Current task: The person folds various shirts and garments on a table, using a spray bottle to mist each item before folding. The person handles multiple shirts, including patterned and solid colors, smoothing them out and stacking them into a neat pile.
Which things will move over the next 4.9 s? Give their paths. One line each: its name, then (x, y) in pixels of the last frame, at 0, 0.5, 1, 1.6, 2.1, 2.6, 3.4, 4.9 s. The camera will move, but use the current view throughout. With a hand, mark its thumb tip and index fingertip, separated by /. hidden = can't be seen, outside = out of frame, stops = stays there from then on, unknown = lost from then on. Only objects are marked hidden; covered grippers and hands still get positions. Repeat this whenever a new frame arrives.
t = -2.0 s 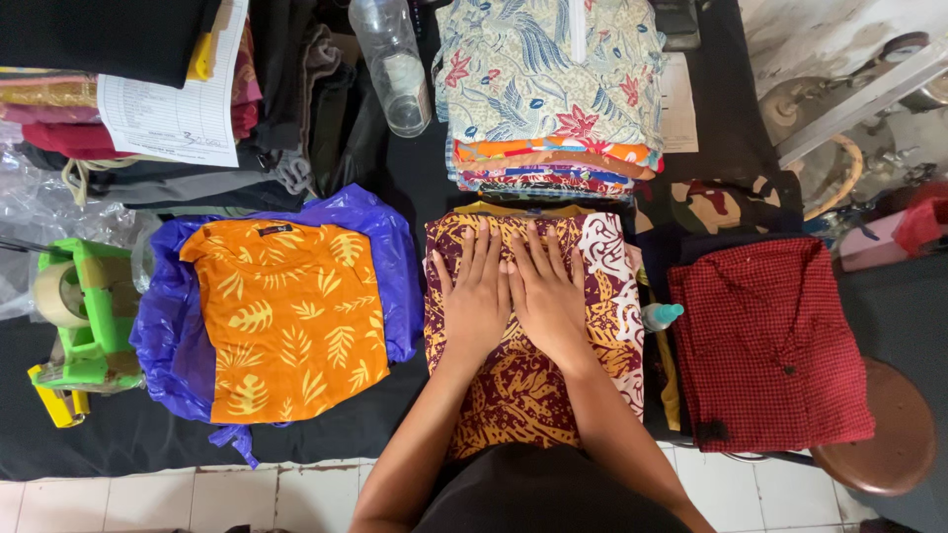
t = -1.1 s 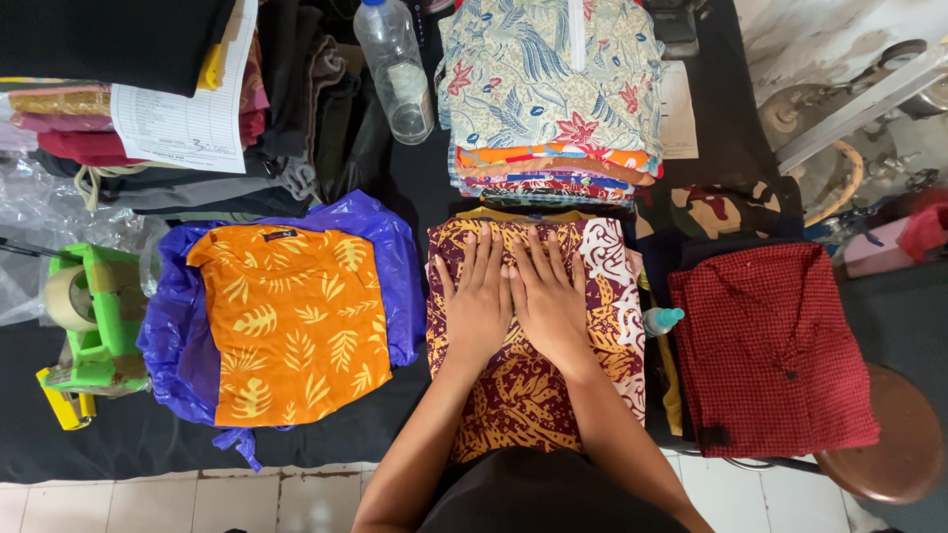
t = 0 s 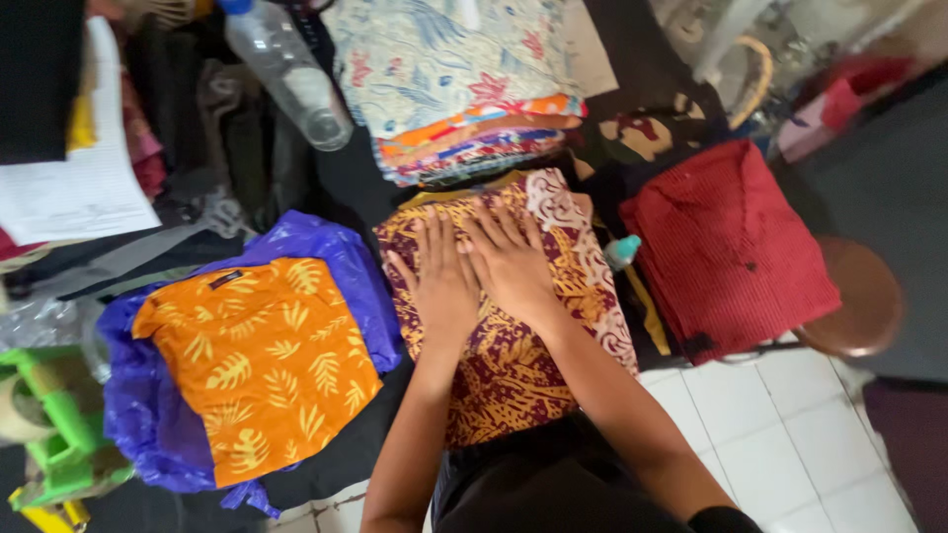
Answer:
small spray bottle with turquoise cap: (621, 252) (621, 252) (651, 269) (712, 302) (734, 327) (732, 281) (776, 227) (843, 275)
left hand: (463, 249)/(443, 215) (557, 300)/(532, 256) (646, 318)/(615, 278) (750, 333)/(711, 295) (762, 349)/(689, 296) (674, 316)/(646, 288) (691, 331)/(675, 307) (798, 324)/(797, 259)
right hand: (469, 250)/(466, 216) (657, 264)/(687, 218) (700, 263)/(693, 240) (770, 274)/(714, 266) (755, 315)/(748, 253) (740, 289)/(723, 262) (785, 230)/(783, 199) (839, 268)/(857, 232)

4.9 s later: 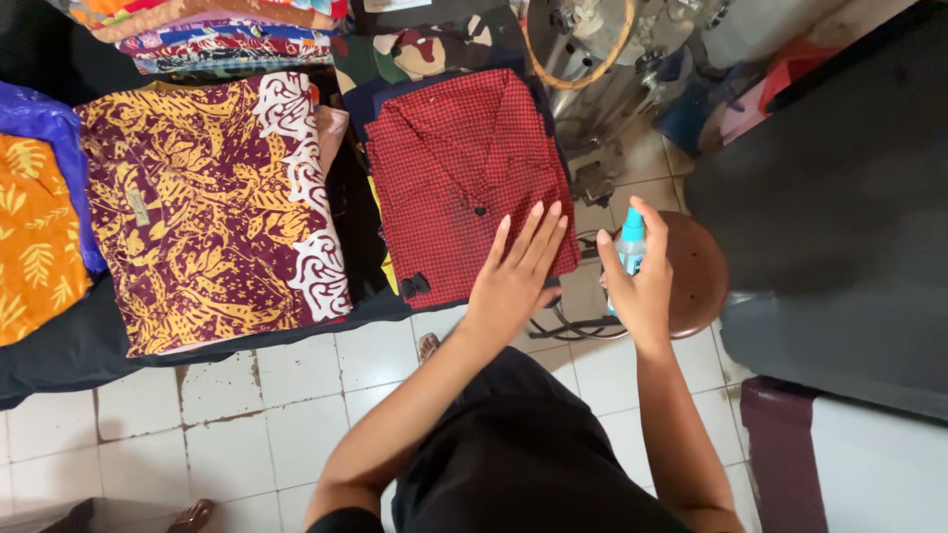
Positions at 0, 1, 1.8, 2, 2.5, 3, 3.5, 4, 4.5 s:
small spray bottle with turquoise cap: (630, 252) (551, 234) (592, 262) (596, 259) (596, 277) (394, 230) (338, 324) (255, 229) (302, 208)
red checked shirt: (468, 188) (455, 173) (477, 190) (482, 196) (472, 229) (146, 136) (216, 232) (184, 244) (184, 244)
left hand: (554, 293)/(558, 222) (467, 221)/(462, 175) (567, 288)/(547, 229) (462, 300)/(431, 292) (408, 307)/(402, 289) outside (133, 333)/(135, 319) (173, 269)/(133, 221) (245, 260)/(209, 210)
right hand: (599, 240)/(631, 203) (532, 225)/(550, 193) (577, 227)/(587, 201) (564, 246)/(577, 230) (563, 270)/(573, 247) (342, 206)/(368, 154) (300, 313)/(336, 293) (231, 231)/(243, 193) (270, 213)/(285, 173)

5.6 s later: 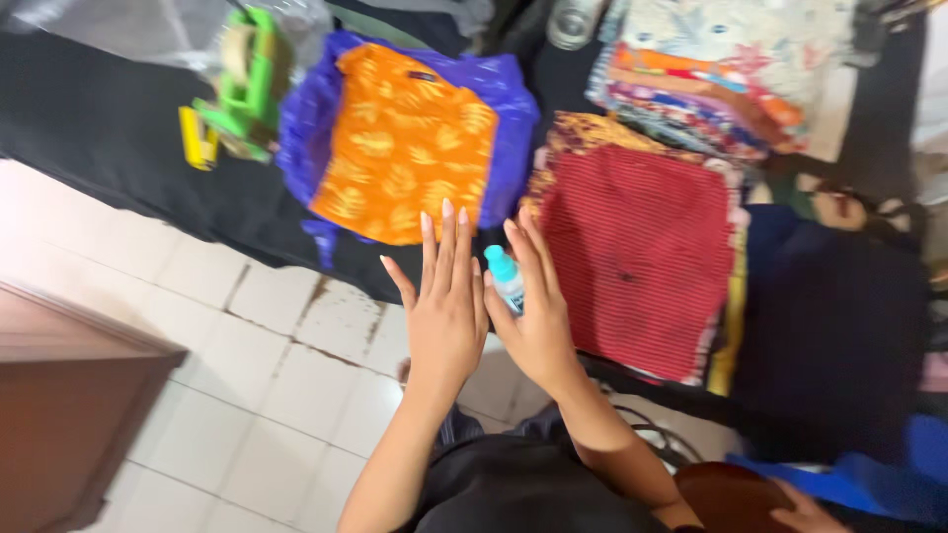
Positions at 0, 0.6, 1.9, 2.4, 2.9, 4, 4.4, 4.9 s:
small spray bottle with turquoise cap: (507, 280) (282, 221) (253, 192) (448, 257) (720, 351) outside (923, 417) (882, 469)
left hand: (473, 272)/(456, 219) (279, 230)/(252, 169) (252, 198)/(237, 135) (442, 265)/(446, 201) (671, 329)/(693, 263) (839, 400)/(843, 347) (808, 387)/(816, 338) (814, 408)/(827, 363)
right hand: (487, 282)/(511, 225) (289, 228)/(290, 159) (266, 197)/(261, 135) (454, 267)/(470, 199) (713, 329)/(774, 301) (927, 353)/outside (897, 412)/(922, 375) (862, 462)/(886, 431)

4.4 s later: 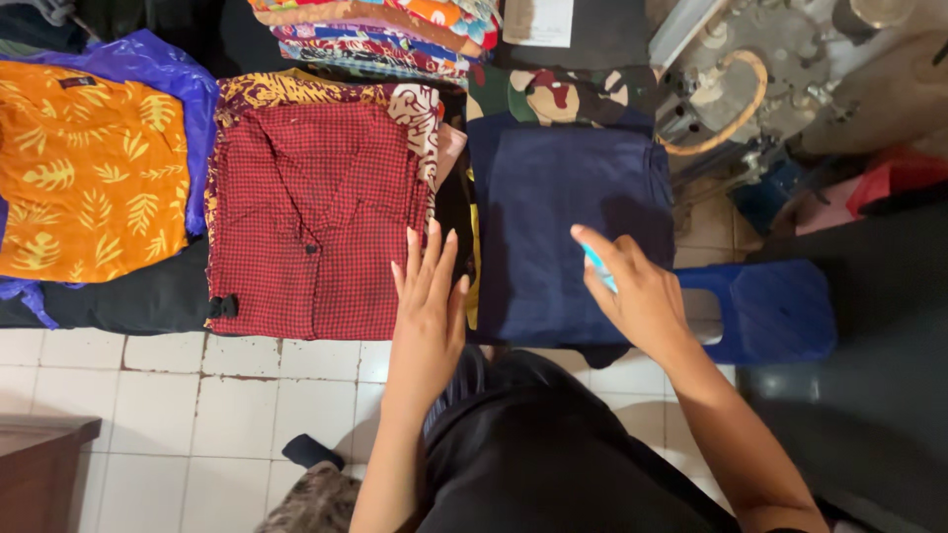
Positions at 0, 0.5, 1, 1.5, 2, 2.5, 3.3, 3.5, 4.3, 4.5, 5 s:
small spray bottle with turquoise cap: (600, 268) (604, 324) (665, 236) (679, 294) (668, 349) (666, 353) (687, 300) (701, 305) (685, 342) (725, 303) (741, 156)
plain navy folded garment: (570, 237) (570, 237) (570, 237) (570, 237) (564, 228) (571, 239) (576, 233) (578, 239) (575, 254) (605, 225) (606, 99)
left hand: (464, 283)/(453, 235) (480, 300)/(478, 254) (513, 329)/(502, 283) (520, 332)/(500, 295) (509, 317)/(482, 302) (497, 321)/(482, 311) (529, 282)/(521, 255) (523, 287)/(517, 257) (513, 298)/(513, 259) (547, 236)/(542, 203) (517, 96)/(518, 58)
right hand: (588, 271)/(583, 231) (592, 323)/(598, 289) (653, 238)/(668, 203) (661, 288)/(679, 259) (640, 331)/(674, 300) (643, 329)/(652, 333) (658, 288)/(672, 269) (670, 289)/(686, 269) (669, 324)/(673, 310) (720, 269)/(722, 261) (739, 114)/(748, 107)

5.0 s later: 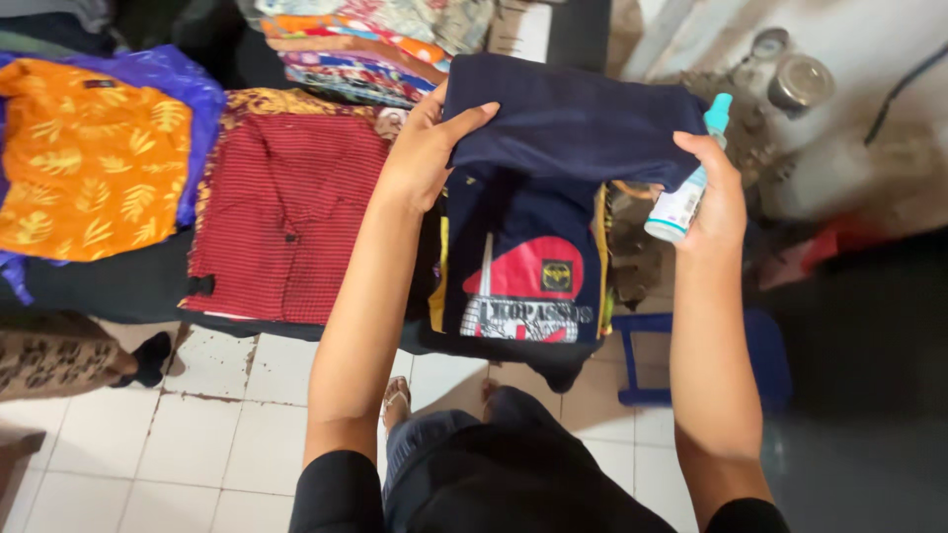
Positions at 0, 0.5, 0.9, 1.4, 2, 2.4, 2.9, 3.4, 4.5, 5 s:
small spray bottle with turquoise cap: (689, 175) (516, 112) (415, 293) (421, 272) (463, 312) (610, 264) (616, 154) (616, 221) (525, 184) (604, 168)
plain navy folded garment: (570, 121) (362, 67) (307, 206) (296, 196) stops
left hand: (488, 111)/(490, 79) (213, 50)/(222, 17) (217, 263)/(216, 232) (237, 248)/(198, 207) (352, 264)/(328, 208) (498, 275)/(499, 236) (563, 301)/(546, 239) (580, 317)/(584, 270) (485, 303)/(481, 270) (483, 295)/(480, 259)
right hand: (683, 136)/(693, 133) (487, 78)/(505, 59) (386, 276)/(407, 266) (393, 255)/(421, 231) (454, 277)/(472, 252) (585, 236)/(600, 217) (601, 161)/(608, 144) (602, 206)/(606, 178) (525, 192)/(514, 157) (596, 170)/(605, 137)

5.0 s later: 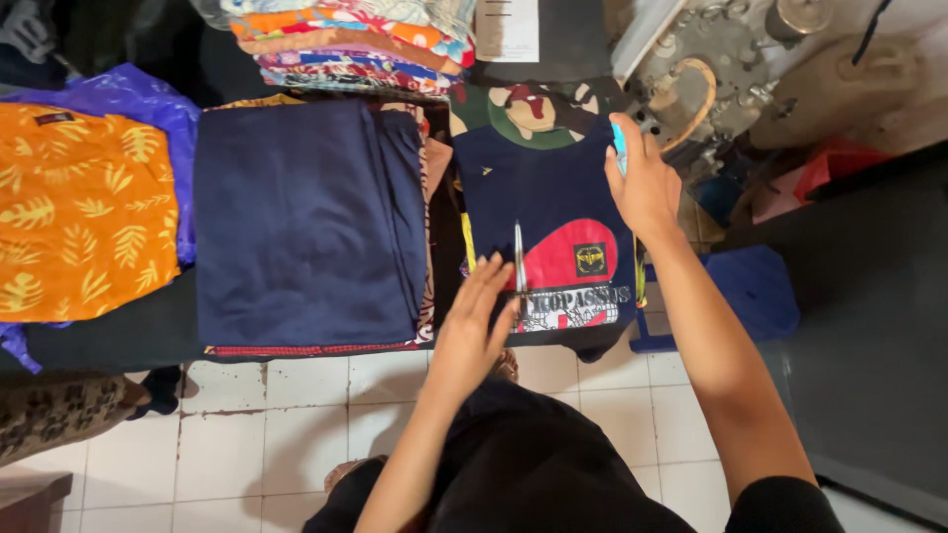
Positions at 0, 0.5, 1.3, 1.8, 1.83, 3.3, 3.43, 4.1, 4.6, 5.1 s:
small spray bottle with turquoise cap: (619, 150) (594, 211) (619, 284) (631, 175) (632, 171) (657, 307) (638, 286) (634, 265) (620, 153) (476, 47)
navy T-shirt with red beret print and camouflage collar: (544, 207) (544, 207) (544, 207) (544, 207) (544, 207) (546, 208) (544, 208) (542, 216) (508, 157) (259, 36)
left hand: (515, 304)/(506, 267) (490, 280)/(485, 246) (475, 292)/(476, 264) (497, 312)/(478, 281) (496, 314)/(477, 283) (483, 290)/(482, 289) (492, 278)/(467, 274) (507, 266)/(491, 226) (411, 132)/(402, 79) (47, 14)/outside
right hand: (610, 152)/(618, 116) (588, 221)/(587, 184) (615, 294)/(611, 259) (620, 182)/(629, 149) (622, 178)/(632, 146) (640, 276)/(635, 264) (620, 268)/(620, 257) (608, 259)/(611, 212) (589, 143)/(601, 89) (432, 40)/outside

